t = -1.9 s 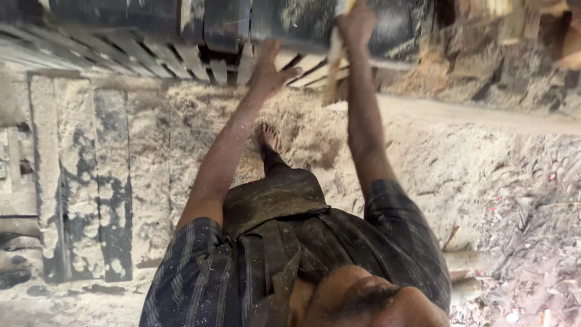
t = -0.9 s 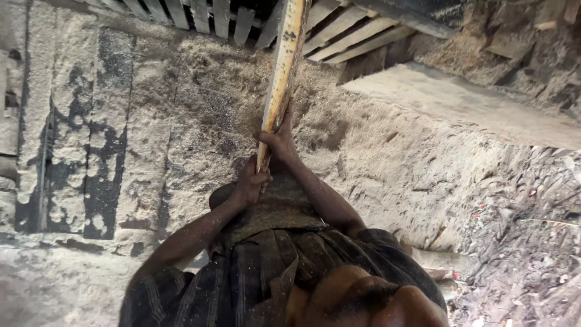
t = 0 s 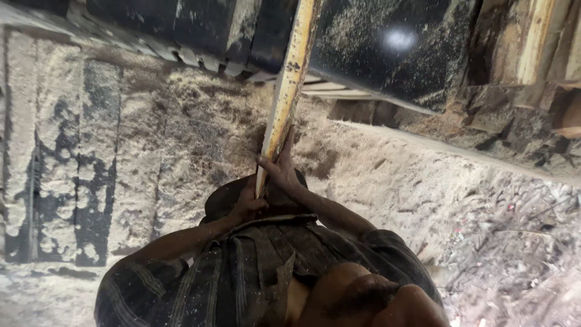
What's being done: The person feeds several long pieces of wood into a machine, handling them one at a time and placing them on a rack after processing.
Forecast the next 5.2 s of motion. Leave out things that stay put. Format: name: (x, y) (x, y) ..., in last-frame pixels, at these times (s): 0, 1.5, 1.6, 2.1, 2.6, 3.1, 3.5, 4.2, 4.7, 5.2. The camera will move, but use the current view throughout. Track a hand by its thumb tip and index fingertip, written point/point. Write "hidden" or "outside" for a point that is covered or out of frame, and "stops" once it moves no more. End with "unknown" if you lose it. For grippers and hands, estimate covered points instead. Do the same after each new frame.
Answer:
thin yellow wood strip with bark: (289, 86) outside outside outside outside hidden hidden hidden hidden hidden
wide curved yellow and brown wood slab: (527, 41) (527, 41) (518, 41) (483, 41) (407, 56) (399, 58) (400, 60) (359, 84) (343, 126) (312, 118)
long dark squared beam: (271, 35) (271, 35) (271, 35) (271, 35) (280, 20) (278, 29) (273, 89) (151, 32) stops
left hand: (265, 203)/(265, 177) (280, 60)/(267, 19) (281, 61)/(266, 20) (258, 46)/(236, 43) (257, 41)/(248, 43) (271, 55)/(254, 52) (269, 140)/(262, 117) (248, 49)/(238, 28) (310, 150)/(311, 137) (296, 140)/(295, 136)
right hand: (259, 160)/(293, 127) (437, 25)/(469, 31) unknown

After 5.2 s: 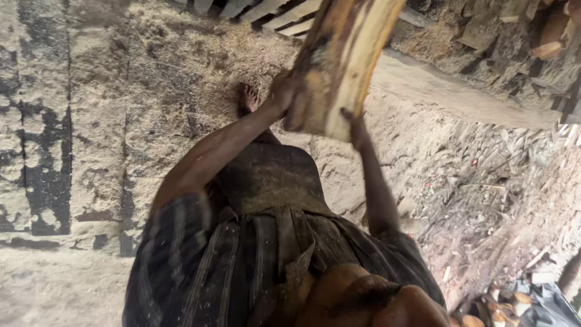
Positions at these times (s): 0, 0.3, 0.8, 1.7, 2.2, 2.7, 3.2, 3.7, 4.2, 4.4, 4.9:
wide curved yellow and brown wood slab: (340, 64) (318, 86) (353, 88) (345, 86) (282, 116) (283, 104) (288, 98) (300, 58) (305, 27) (308, 15) outside
left hand: (308, 86)/(303, 80) (293, 131)/(278, 104) (362, 170)/(364, 156) (354, 164)/(338, 100) (247, 194)/(237, 164) (243, 178)/(235, 152) (244, 184)/(235, 154) (250, 148)/(248, 123) (256, 99)/(255, 78) (256, 73)/(255, 57) (269, 66)/(249, 34)
right hand: (345, 112)/(350, 106) (332, 135)/(319, 125) (339, 140)/(312, 133) (336, 134)/(315, 118) (292, 188)/(301, 167) (288, 175)/(303, 154) (291, 181)/(306, 158) (300, 143)/(316, 121) (308, 96)/(330, 74) (315, 72)/(329, 54) (307, 74)/(343, 54)

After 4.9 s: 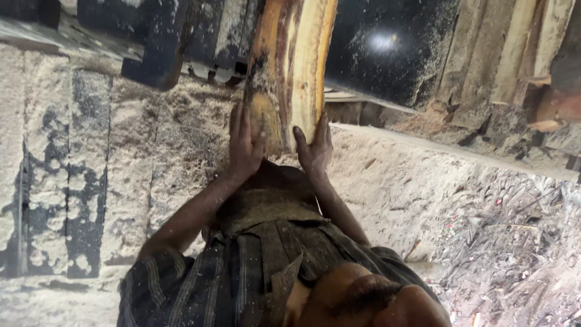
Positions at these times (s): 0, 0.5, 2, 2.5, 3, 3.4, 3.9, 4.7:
wide curved yellow and brown wood slab: (290, 68) (300, 38) hidden (387, 56) (387, 56) (387, 56) (351, 54) (293, 163)
long dark squared beam: (168, 44) (168, 44) (255, 102) (287, 117) (274, 100) (271, 52) (271, 44) (271, 44)
left hand: (259, 124)/(242, 99) (264, 77)/(256, 53) (240, 212)/(227, 183) (263, 207)/(252, 181) (255, 178)/(258, 163) (317, 121)/(308, 112) (301, 92)/(300, 94) (269, 244)/(266, 230)
right hand: (295, 130)/(327, 112) (316, 80)/(337, 67) outside (281, 149)/(295, 127) (258, 143)/(281, 109) (268, 29)/outside (340, 11)/outside (282, 217)/(304, 184)

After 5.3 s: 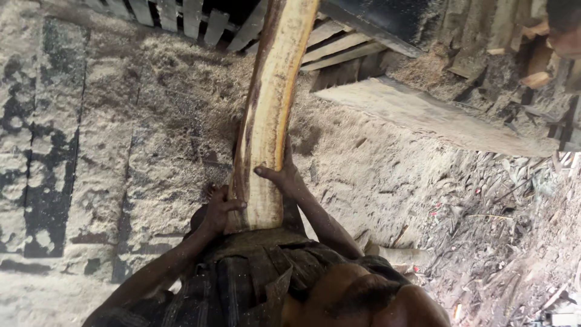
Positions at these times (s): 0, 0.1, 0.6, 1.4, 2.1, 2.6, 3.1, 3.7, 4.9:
wide curved yellow and brown wood slab: (271, 109) (276, 110) (281, 87) (282, 24) outside outside (401, 21) stops
pale cream plank with wavy edge: hidden hidden hidden (480, 11) (480, 11) hidden hidden (330, 153) (295, 96)
left hand: (243, 204)/(243, 194) (246, 205)/(245, 196) (255, 198)/(253, 177) (260, 91)/(242, 59) (246, 97)/(249, 73) (267, 60)/(260, 17) (294, 18)/outside (287, 187)/(288, 173) (262, 186)/(262, 165)
right hand: (256, 170)/(291, 133) (259, 172)/(294, 134) (268, 162)/(298, 128) (278, 79)/(300, 56) (279, 84)/(313, 61) (435, 44)/(471, 42) unknown

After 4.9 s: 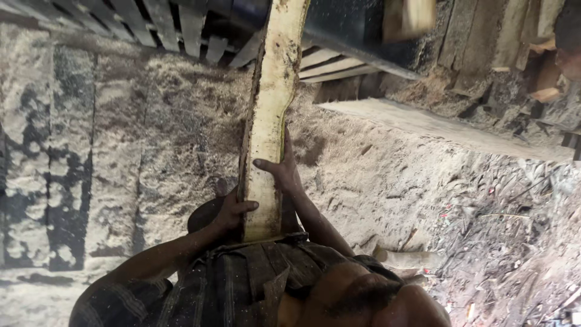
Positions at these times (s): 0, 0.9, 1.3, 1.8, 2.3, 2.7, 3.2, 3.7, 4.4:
wide curved yellow and brown wood slab: (409, 18) (409, 18) (409, 18) (409, 18) (409, 18) (347, 32) (258, 101) (240, 109) (250, 85)
pale cream plank with wavy edge: (272, 114) (269, 11) (270, 7) (273, 15) outside hidden hidden hidden (367, 5)
left hand: (255, 204)/(257, 183) (239, 131)/(235, 84) (245, 113)/(238, 63) (255, 135)/(239, 97) (263, 47)/outside (301, 67)/(281, 43) (242, 186)/(243, 175) (238, 197)/(238, 182) (249, 193)/(247, 173)
right hand: (254, 163)/(283, 126) (251, 95)/(285, 65) (254, 75)/(289, 46) (253, 106)/(282, 85) (282, 16)/outside (341, 17)/(380, 11) (241, 136)/(289, 102) (231, 146)/(276, 106) (241, 136)/(286, 97)

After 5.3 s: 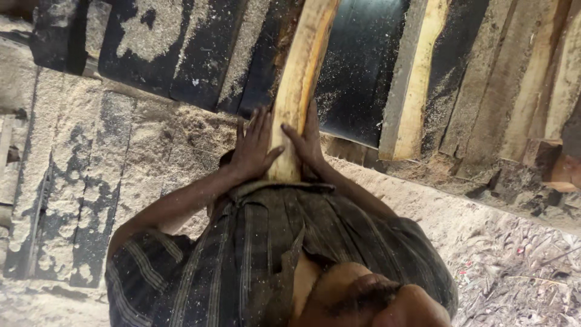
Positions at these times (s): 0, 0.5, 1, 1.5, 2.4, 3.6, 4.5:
wide curved yellow and brown wood slab: (298, 82) (296, 79) (310, 86) (317, 51) hidden hidden hidden
pale cream plank with wavy edge: (413, 77) (413, 77) (413, 77) (413, 77) (322, 154) (282, 223) (278, 212)
left hand: (282, 149)/(267, 114) (288, 124)/(270, 84) (273, 166)/(267, 137) (284, 106)/(282, 75) (305, 192)/(303, 179) (267, 322)/(258, 289) (269, 283)/(265, 264)
right hand: (282, 126)/(315, 97) (291, 95)/(314, 75) (288, 141)/(312, 126) (304, 77)/(325, 62) (307, 138)/(341, 123) (256, 270)/(291, 231) (260, 231)/(293, 195)

